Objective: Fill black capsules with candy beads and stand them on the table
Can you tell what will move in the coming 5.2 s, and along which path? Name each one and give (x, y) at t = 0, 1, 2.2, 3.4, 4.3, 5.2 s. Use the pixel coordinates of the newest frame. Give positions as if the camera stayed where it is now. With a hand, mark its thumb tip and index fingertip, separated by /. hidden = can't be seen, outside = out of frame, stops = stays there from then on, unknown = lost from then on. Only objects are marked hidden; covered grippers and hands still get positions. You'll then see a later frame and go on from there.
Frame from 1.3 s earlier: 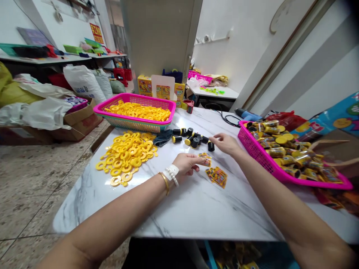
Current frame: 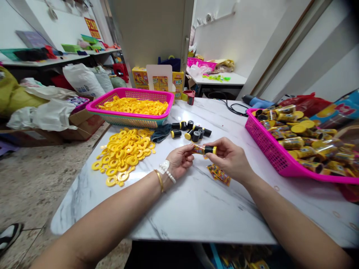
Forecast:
black capsule with yellow cap: (210, 149) (200, 155) (201, 152) outside hidden hidden
yellow printed sticker label: (199, 149) (197, 154) (199, 151) (236, 267) hidden hidden
left hand: (196, 146)/(195, 148) (202, 153)/(202, 154) (205, 147)/(202, 155) (214, 162)/(207, 165) (212, 158)/(205, 164) (199, 144)/(198, 157)
right hand: (207, 155)/(209, 147) (204, 161)/(203, 153) (205, 155)/(206, 148) outside (215, 162)/(212, 159) (208, 143)/(206, 155)

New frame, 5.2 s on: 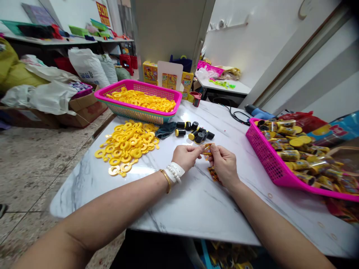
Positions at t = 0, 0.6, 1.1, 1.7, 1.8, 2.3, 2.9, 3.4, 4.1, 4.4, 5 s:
black capsule with yellow cap: (199, 138) (199, 138) (195, 150) (188, 153) (188, 155) (183, 157) (184, 156) (188, 158) (195, 156) (202, 144) (198, 148)
yellow printed sticker label: (206, 150) (200, 147) (190, 134) (186, 136) (187, 136) (183, 132) (185, 134) (187, 136) (187, 136) (191, 143) (190, 141)
left hand: (204, 145)/(202, 157) (201, 143)/(198, 146) (189, 132)/(189, 134) (187, 132)/(182, 137) (187, 133)/(183, 137) (183, 128)/(180, 132) (185, 131)/(181, 135) (188, 133)/(184, 137) (188, 133)/(184, 137) (191, 139)/(190, 140) (190, 139)/(189, 140)
right hand: (213, 145)/(209, 156) (208, 138)/(207, 139) (197, 153)/(193, 146) (191, 157)/(184, 152) (190, 159)/(182, 153) (187, 159)/(182, 146) (187, 159)/(183, 147) (189, 160)/(193, 156) (195, 148)/(198, 150) (203, 145)/(202, 138) (202, 146)/(196, 140)

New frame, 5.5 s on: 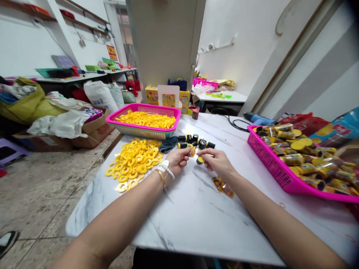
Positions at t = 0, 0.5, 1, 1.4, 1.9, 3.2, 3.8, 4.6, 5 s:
black capsule with yellow cap: (200, 159) (205, 151) (204, 152) (204, 156) (206, 156) (201, 160) (202, 161) outside hidden
yellow printed sticker label: (191, 151) (193, 152) (195, 153) (195, 156) (196, 154) (198, 160) (200, 160) hidden hidden
left hand: (191, 149)/(192, 150) (191, 151)/(192, 151) (192, 152)/(194, 151) (192, 152)/(194, 152) (192, 151)/(193, 152) (203, 155)/(202, 156) (203, 153)/(200, 159) (209, 165)/(205, 170) (206, 167)/(203, 171)
right hand: (199, 157)/(195, 156) (206, 153)/(206, 148) (203, 154)/(209, 151) (203, 160)/(207, 154) (204, 162)/(208, 155) (203, 163)/(201, 157) (202, 165)/(198, 153) outside (225, 183)/(221, 178)

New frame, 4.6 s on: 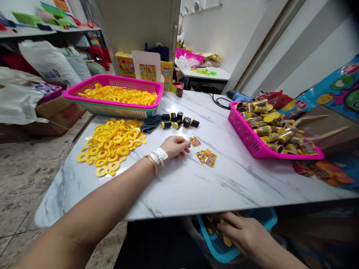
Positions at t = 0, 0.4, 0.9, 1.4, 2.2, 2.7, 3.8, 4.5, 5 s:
black capsule with yellow cap: (195, 123) (195, 123) (195, 123) (195, 123) (195, 123) (204, 130) (189, 127) (187, 130) (184, 131)
yellow printed sticker label: (195, 141) (195, 141) (190, 136) (184, 131) (181, 131) hidden (179, 132) stops
left hand: (193, 143)/(189, 149) (191, 145)/(188, 150) (189, 135)/(184, 140) (179, 129)/(175, 130) (185, 131)/(181, 135) unknown
right hand: (228, 233)/(219, 235) (208, 157)/(204, 153) (186, 140)/(185, 139) (187, 129)/(189, 137) (186, 130)/(184, 138) (201, 133)/(199, 127) (188, 130)/(191, 125) (186, 135)/(187, 129) (186, 136)/(185, 127)

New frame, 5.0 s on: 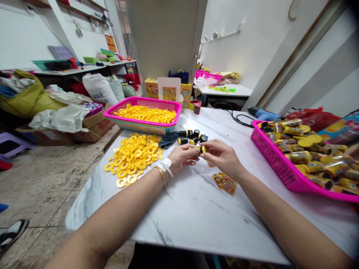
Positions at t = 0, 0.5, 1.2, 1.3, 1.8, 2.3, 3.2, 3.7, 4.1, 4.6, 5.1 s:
black capsule with yellow cap: (201, 149) (202, 158) (201, 154) (201, 155) (200, 151) (200, 149) (200, 150) (199, 153) (200, 151) (199, 154) (198, 155)
yellow printed sticker label: (198, 150) (199, 158) (199, 154) (199, 155) (198, 151) (198, 149) (198, 149) (196, 152) (197, 151) (197, 155) (197, 155)
left hand: (202, 150)/(199, 150) (205, 156)/(204, 155) (200, 150)/(199, 156) (200, 152)/(198, 155) (202, 149)/(199, 151) (204, 154)/(203, 147) (205, 155)/(201, 148) (203, 153)/(200, 152) (203, 150)/(197, 153) (202, 147)/(198, 158) (201, 147)/(196, 156)
right hand: (203, 155)/(202, 145) (204, 161)/(203, 156) (205, 159)/(205, 156) (203, 161)/(204, 157) (202, 157)/(204, 151) (203, 153)/(203, 152) (202, 148)/(201, 153) (199, 151)/(197, 155) (203, 152)/(202, 152) (199, 157)/(200, 156) (201, 159)/(199, 149)

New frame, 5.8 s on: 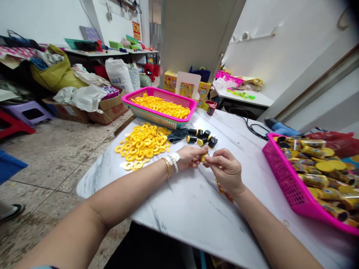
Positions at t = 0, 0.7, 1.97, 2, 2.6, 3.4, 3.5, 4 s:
yellow printed sticker label: hidden hidden (218, 163) (218, 163) (216, 162) (201, 150) (202, 149) (208, 148)
left hand: (212, 146)/(207, 157) (212, 150)/(209, 152) (215, 168)/(211, 169) (214, 168)/(211, 170) (206, 155)/(203, 158) (202, 144)/(199, 147) (199, 141)/(197, 146) (206, 146)/(202, 153)
right hand: (207, 162)/(206, 160) (210, 160)/(209, 156) (251, 214)/(244, 206) (247, 201)/(240, 195) (216, 163)/(217, 159) (203, 144)/(204, 147) (206, 143)/(207, 151) (211, 144)/(210, 153)

